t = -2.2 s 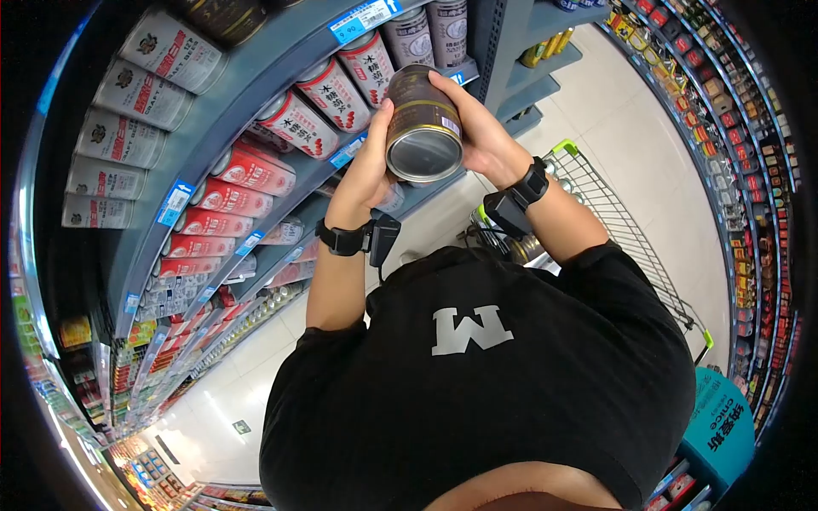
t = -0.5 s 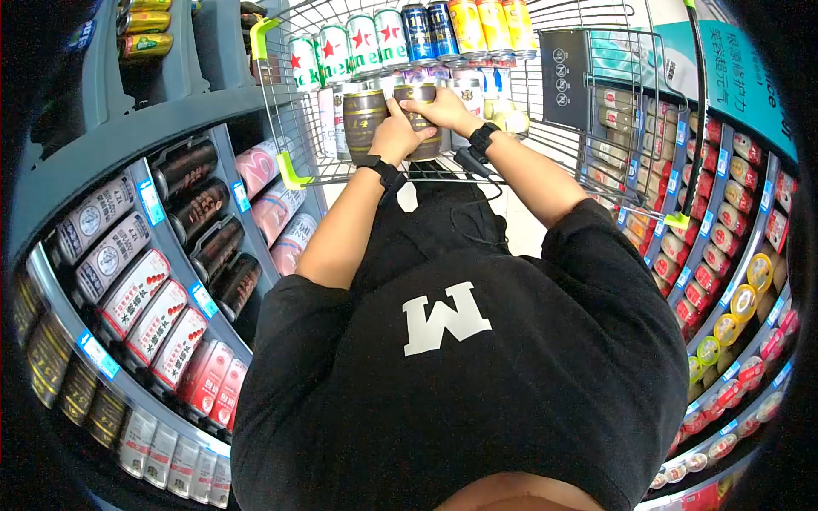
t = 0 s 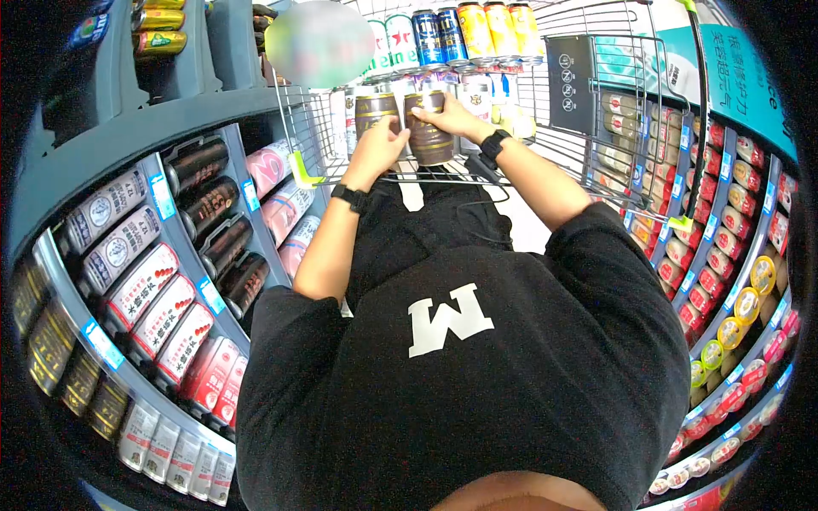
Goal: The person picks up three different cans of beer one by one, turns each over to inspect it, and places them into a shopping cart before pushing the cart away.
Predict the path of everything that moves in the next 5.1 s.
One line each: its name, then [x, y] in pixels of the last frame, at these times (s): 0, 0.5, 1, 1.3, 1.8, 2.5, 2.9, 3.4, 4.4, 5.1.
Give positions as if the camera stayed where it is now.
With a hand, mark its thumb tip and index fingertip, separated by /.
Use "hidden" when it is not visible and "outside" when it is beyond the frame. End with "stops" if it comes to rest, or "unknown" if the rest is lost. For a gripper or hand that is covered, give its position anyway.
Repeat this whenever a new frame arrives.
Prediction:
brown and gold barrel-shaped beer can: [50, 347] [50, 347] [50, 347] [50, 347] [51, 356] [71, 426] [113, 376] [109, 315] [113, 319] [112, 307]
left hand: [408, 132]/[396, 122] [276, 168]/[274, 155] [134, 365]/[127, 352] [89, 406]/[81, 400] [52, 369]/[56, 369] [91, 436]/[78, 439] [118, 406]/[99, 373] [126, 347]/[108, 318] [146, 357]/[117, 299] [133, 347]/[128, 294]
right hand: [416, 114]/[434, 100] [289, 112]/[298, 75] [90, 336]/[73, 309] [53, 356]/[32, 329] [51, 357]/[35, 335] unknown

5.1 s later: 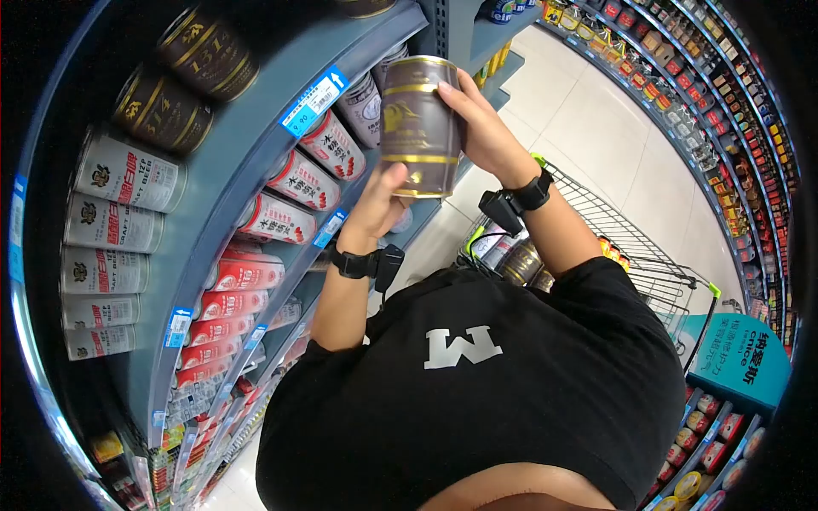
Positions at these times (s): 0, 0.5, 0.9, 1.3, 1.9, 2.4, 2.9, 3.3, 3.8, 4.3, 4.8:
brown and gold barrel-shaped beer can: [419, 126] [423, 148] [423, 151] [426, 162] [517, 217] [590, 286] [577, 306] [569, 307] stops
left hand: [400, 160]/[424, 143] [367, 148]/[450, 179] [374, 158]/[430, 172] [399, 192]/[440, 172] [513, 249]/[490, 203] [584, 302]/[580, 281] [568, 323]/[561, 294] [570, 322]/[564, 301] [555, 315]/[551, 300] [575, 343]/[572, 339] [558, 388]/[554, 389]
right hand: [443, 84]/[434, 72] [445, 99]/[420, 113] [443, 103]/[430, 110] [458, 132]/[464, 104] [534, 206]/[548, 162] [600, 276]/[605, 268] [583, 299]/[586, 290] [566, 299]/[571, 295] [563, 299]/[568, 294] [668, 409]/[672, 396] [667, 404]/[668, 399]

